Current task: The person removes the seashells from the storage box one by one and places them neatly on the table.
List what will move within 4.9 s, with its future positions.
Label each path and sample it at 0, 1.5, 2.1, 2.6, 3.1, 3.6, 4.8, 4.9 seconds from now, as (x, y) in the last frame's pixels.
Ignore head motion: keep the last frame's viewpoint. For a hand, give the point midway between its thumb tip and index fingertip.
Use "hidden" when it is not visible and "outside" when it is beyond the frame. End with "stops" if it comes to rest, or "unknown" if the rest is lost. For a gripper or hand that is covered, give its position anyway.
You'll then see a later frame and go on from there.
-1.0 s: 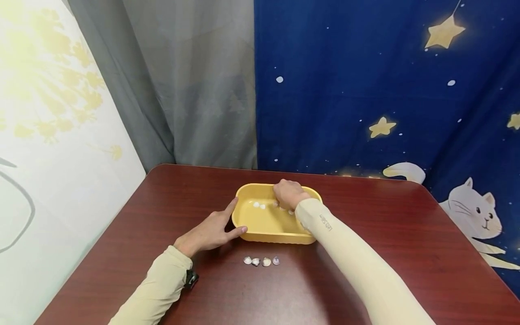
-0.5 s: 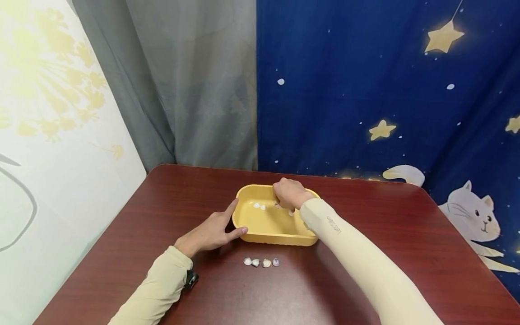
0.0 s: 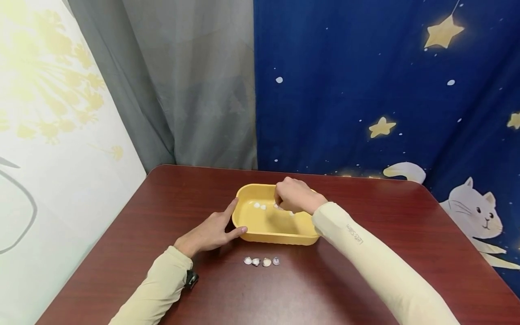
right hand: (275, 207) (286, 256) (287, 258) (288, 258) (289, 256) (286, 252) (256, 204) (256, 205)

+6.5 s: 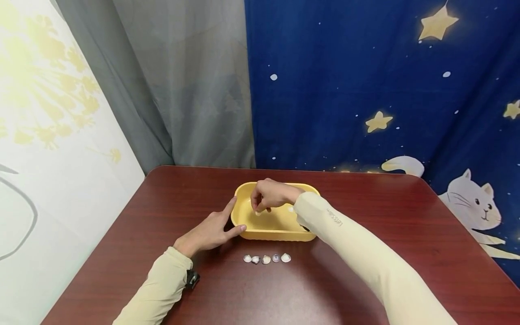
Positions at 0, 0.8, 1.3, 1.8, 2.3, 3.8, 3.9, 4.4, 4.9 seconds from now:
small white seashell: (258, 213) (255, 253) (251, 274) (249, 271) stops
right hand: (253, 214) (250, 251) (247, 270) (247, 266) (245, 256) (260, 204) (255, 204) (249, 204) (251, 207)

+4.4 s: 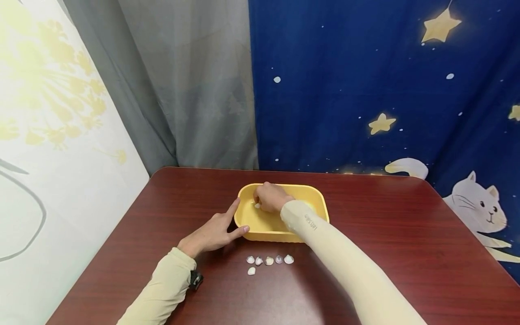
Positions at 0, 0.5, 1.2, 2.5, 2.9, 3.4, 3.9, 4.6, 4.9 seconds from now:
white fan-shaped seashell: (258, 205) (257, 206) (261, 207) (263, 251) (262, 268) stops
right hand: (252, 206) (254, 208) (259, 208) (258, 254) (258, 270) (257, 271) (258, 270) (261, 255) (265, 244)

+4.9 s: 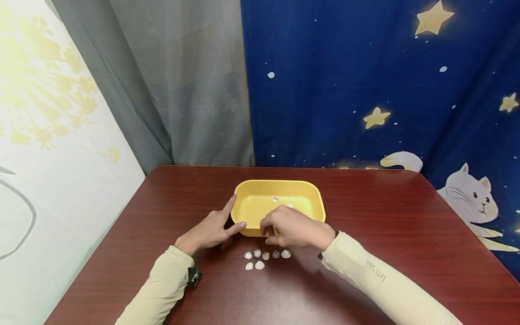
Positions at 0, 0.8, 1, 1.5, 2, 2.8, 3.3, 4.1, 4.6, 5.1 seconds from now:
small white seashell: (290, 206) (290, 206) (290, 206) (290, 206) (290, 207) (289, 207) (288, 206) (280, 211) (274, 214) (269, 240)
right hand: (261, 240) (276, 211) (279, 208) (283, 205) (287, 203) (287, 202) (283, 200) (272, 205) (269, 214) (264, 239)

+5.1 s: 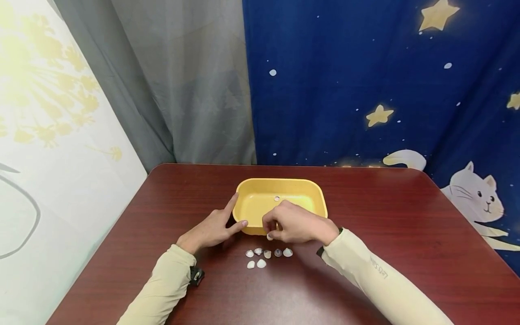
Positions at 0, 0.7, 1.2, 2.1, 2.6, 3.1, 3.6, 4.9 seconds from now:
small white seashell: (270, 238) (272, 265) (273, 269) stops
right hand: (265, 237) (268, 263) (266, 262) (269, 229) (268, 200) (274, 196) (274, 196) (274, 206)

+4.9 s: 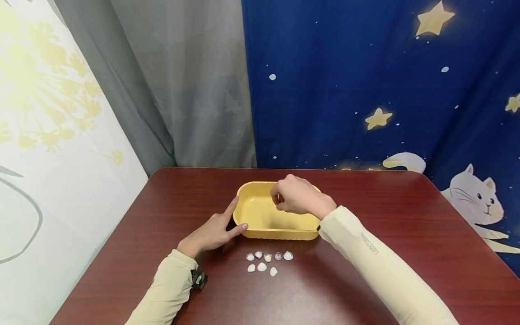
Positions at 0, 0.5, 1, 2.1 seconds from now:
white and purple seashell: (278, 208) (281, 236) (286, 259) hidden
right hand: (274, 208) (277, 236) (286, 258) (280, 265)

